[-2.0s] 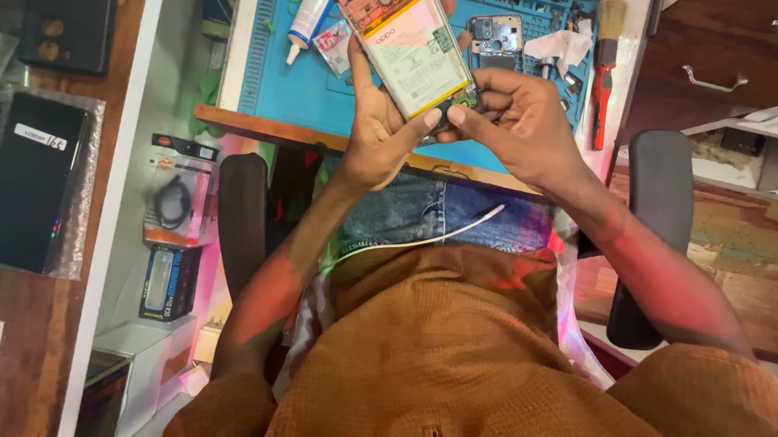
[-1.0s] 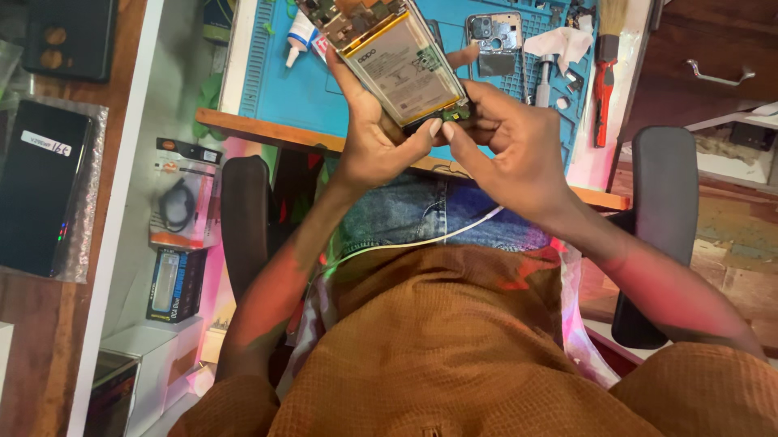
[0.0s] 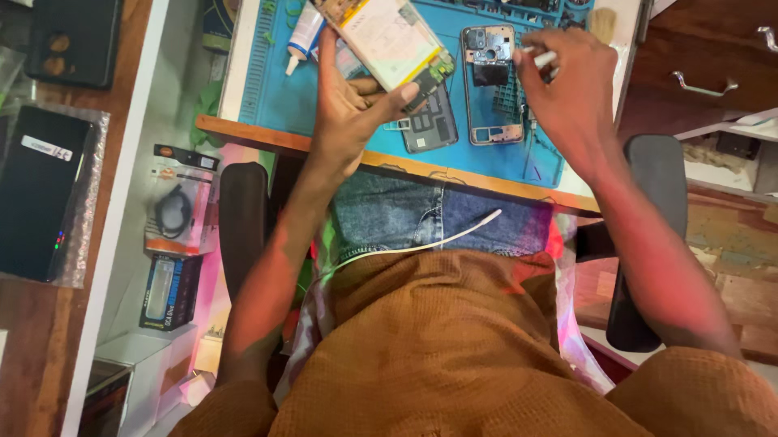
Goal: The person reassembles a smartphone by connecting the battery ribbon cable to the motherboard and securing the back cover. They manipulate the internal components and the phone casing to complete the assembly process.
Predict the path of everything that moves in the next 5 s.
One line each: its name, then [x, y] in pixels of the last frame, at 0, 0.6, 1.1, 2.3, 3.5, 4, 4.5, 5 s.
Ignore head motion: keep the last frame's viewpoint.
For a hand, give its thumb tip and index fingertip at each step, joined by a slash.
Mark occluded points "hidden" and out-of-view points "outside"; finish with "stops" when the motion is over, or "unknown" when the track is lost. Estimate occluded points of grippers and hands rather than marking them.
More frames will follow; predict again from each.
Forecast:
opened smartphone with exposed battery: [379, 34] [366, 40] [413, 56] [439, 79] [407, 49] [407, 45] [407, 50] [408, 52]
silver phone midframe housing: [492, 85] [495, 82] [481, 69] [436, 76] [396, 41] [392, 40] [399, 44] [398, 45]
left hand: [408, 91]/[343, 12] [395, 94]/[327, 27] [398, 76]/[377, 41] [429, 92]/[425, 48] [415, 100]/[373, 27] [421, 128]/[372, 22] [425, 119]/[376, 24] [431, 115]/[390, 32]
right hand: [519, 55]/[521, 35] [521, 79]/[526, 75] [499, 68]/[501, 55] [473, 74]/[477, 56] [461, 89]/[449, 113] [461, 92]/[452, 117] [455, 97]/[440, 103] [456, 104]/[440, 83]

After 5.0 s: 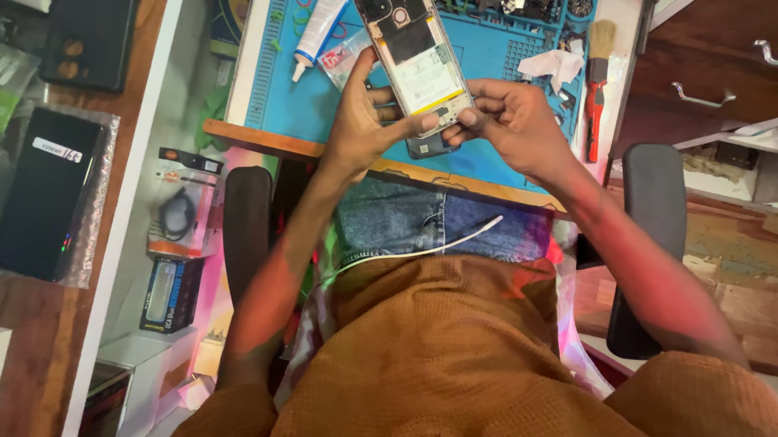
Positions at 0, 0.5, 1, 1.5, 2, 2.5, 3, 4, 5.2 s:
opened smartphone with exposed battery: [415, 58] [396, 71] [415, 77] [430, 100] [453, 132] [424, 156] [436, 149] [422, 132] [406, 124]
silver phone midframe housing: [412, 51] [396, 73] [414, 72] [430, 95] [453, 130] [424, 153] [436, 147] [424, 129] [411, 123]
left hand: [435, 120]/[397, 39] [449, 139]/[435, 99] [435, 132]/[432, 91] [396, 88]/[419, 81] [424, 116]/[430, 133] [399, 79]/[402, 116] [411, 102]/[418, 114] [401, 118]/[413, 112] [396, 110]/[390, 80]
right hand: [461, 110]/[444, 89] [462, 120]/[455, 114] [473, 94]/[450, 83] [470, 119]/[459, 116] [506, 69]/[486, 81] [478, 98]/[456, 106] [469, 113]/[462, 110] [440, 168]/[447, 121] [433, 154]/[432, 125]

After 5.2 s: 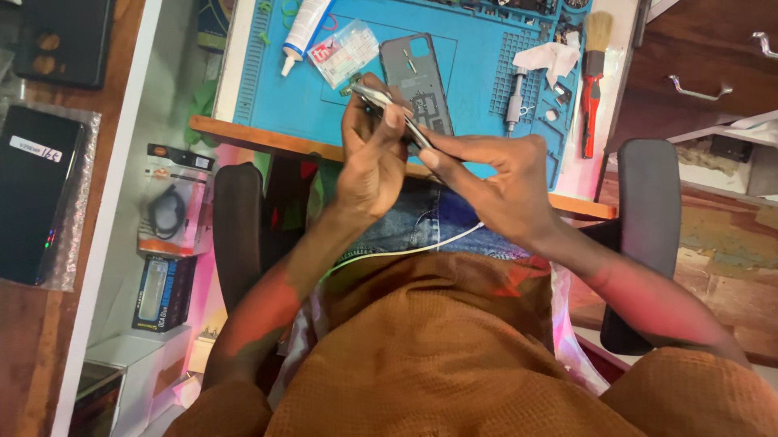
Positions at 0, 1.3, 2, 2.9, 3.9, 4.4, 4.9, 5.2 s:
opened smartphone with exposed battery: [399, 124] [399, 93] [374, 88] [426, 56] [379, 86] [405, 99] [407, 107] [402, 106]
silver phone midframe housing: [404, 123] [394, 91] [374, 86] [440, 35] [394, 81] [433, 98] stops
left hand: [389, 110]/[382, 79] [334, 65]/[360, 40] [376, 89]/[338, 54] [344, 73]/[302, 31] [382, 79]/[361, 41] [420, 101]/[386, 46] [427, 114]/[384, 45] [421, 114]/[389, 50]
right hand: [427, 154]/[425, 125] [456, 108]/[441, 107] [443, 138]/[451, 94] [491, 89]/[499, 78] [438, 140]/[417, 131] [447, 123]/[436, 118] [441, 138]/[435, 120] [438, 153]/[426, 113]

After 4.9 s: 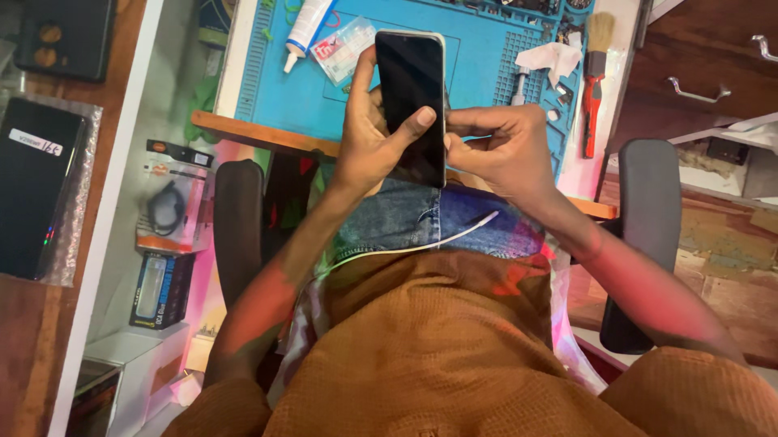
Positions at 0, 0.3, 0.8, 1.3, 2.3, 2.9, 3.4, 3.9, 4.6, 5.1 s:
opened smartphone with exposed battery: [412, 104] [407, 103] [408, 104] [429, 123] [443, 139] [439, 141] [460, 160] [460, 172] [463, 213] [443, 182]
silver phone midframe housing: [444, 102] [439, 101] [435, 99] [459, 123] [474, 137] [459, 99] [492, 141] [495, 169] [467, 171] [447, 172]
left hand: [432, 112]/[389, 41] [426, 111]/[394, 46] [422, 105]/[399, 52] [445, 126]/[425, 66] [461, 150]/[439, 79] [449, 171]/[434, 90] [471, 198]/[447, 75] [462, 201]/[496, 133] [459, 191]/[487, 231] [452, 200]/[447, 165]
right hand: [446, 137]/[440, 118] [442, 151]/[431, 111] [448, 139]/[441, 106] [464, 112]/[456, 81] [478, 101]/[464, 75] [486, 104]/[459, 100] [476, 118]/[452, 101] [476, 139]/[452, 122] [501, 209]/[470, 194] [456, 200]/[446, 167]

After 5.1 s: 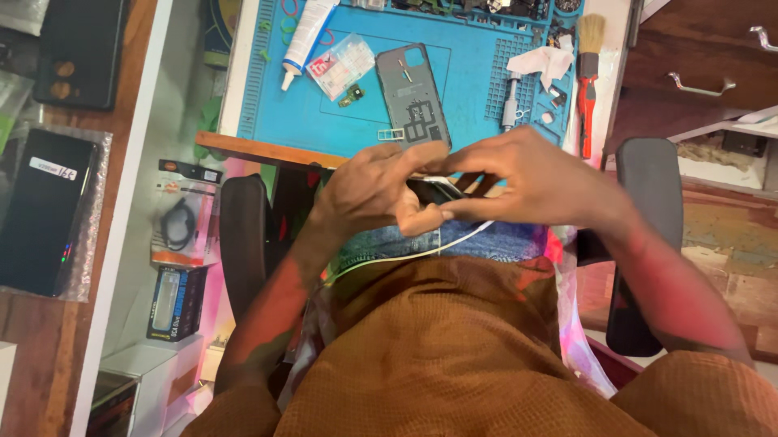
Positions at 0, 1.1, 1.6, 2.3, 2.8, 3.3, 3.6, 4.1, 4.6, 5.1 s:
opened smartphone with exposed battery: [433, 191] [368, 139] [378, 139] [363, 124] [362, 123] [366, 126] [372, 129] [393, 138] [427, 154] [427, 155]
silver phone midframe housing: [435, 181] [376, 136] [385, 137] [373, 119] [378, 116] [390, 125] [394, 125] [421, 134] [453, 150] [454, 154]
left hand: [444, 207]/[435, 174] [347, 92]/[346, 90] [353, 84]/[349, 83] [362, 88]/[309, 63] [392, 104]/[317, 64] [399, 108]/[329, 69] [406, 113]/[339, 73] [414, 114]/[373, 74] [432, 126]/[414, 85] [460, 175]/[415, 80]
right hand: [444, 208]/[434, 176] [403, 196]/[395, 157] [413, 195]/[403, 162] [424, 174]/[409, 143] [427, 179]/[417, 167] [428, 184]/[414, 179] [427, 181]/[421, 185] [429, 169]/[422, 154] [455, 130]/[443, 125] [456, 125]/[445, 122]

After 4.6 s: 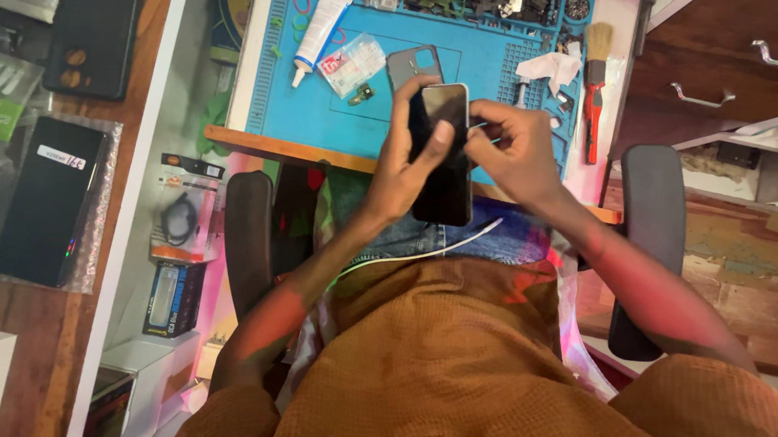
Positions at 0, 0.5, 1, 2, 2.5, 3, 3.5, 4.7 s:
opened smartphone with exposed battery: [441, 153] [442, 155] [443, 155] [443, 154] [442, 157] [430, 138] [424, 133] [409, 128]
silver phone midframe housing: [468, 151] [469, 155] [469, 155] [466, 154] [465, 156] [446, 136] [439, 130] [409, 136]
left hand: [450, 125]/[433, 83] [474, 175]/[435, 78] [475, 172]/[433, 82] [473, 174]/[429, 82] [472, 175]/[431, 83] [446, 148]/[415, 71] [443, 150]/[407, 50] [370, 116]/[394, 55]
right hand: [470, 130]/[458, 124] [472, 125]/[460, 122] [467, 131]/[456, 122] [463, 131]/[448, 117] [466, 130]/[452, 118] [519, 61]/[507, 59] [542, 117]/[534, 108] [448, 137]/[443, 116]

